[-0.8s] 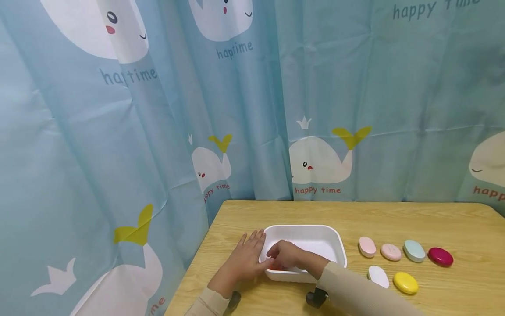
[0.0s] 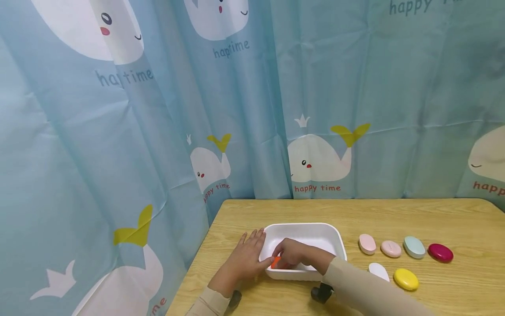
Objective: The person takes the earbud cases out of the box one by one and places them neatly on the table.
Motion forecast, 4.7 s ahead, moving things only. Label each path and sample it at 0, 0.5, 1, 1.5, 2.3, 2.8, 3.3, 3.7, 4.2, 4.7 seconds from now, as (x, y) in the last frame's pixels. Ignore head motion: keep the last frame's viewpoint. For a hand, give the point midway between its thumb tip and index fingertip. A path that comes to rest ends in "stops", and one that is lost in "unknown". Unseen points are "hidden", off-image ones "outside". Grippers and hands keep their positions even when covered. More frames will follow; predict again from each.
orange earbud case: (276, 262) (281, 261) (288, 254) (301, 248) (326, 241) (343, 240) (368, 242) (382, 245) (398, 256) hidden
right hand: (274, 266) (277, 263) (283, 254) (295, 246) (320, 238) (337, 237) (361, 238) (376, 242) (394, 251) unknown

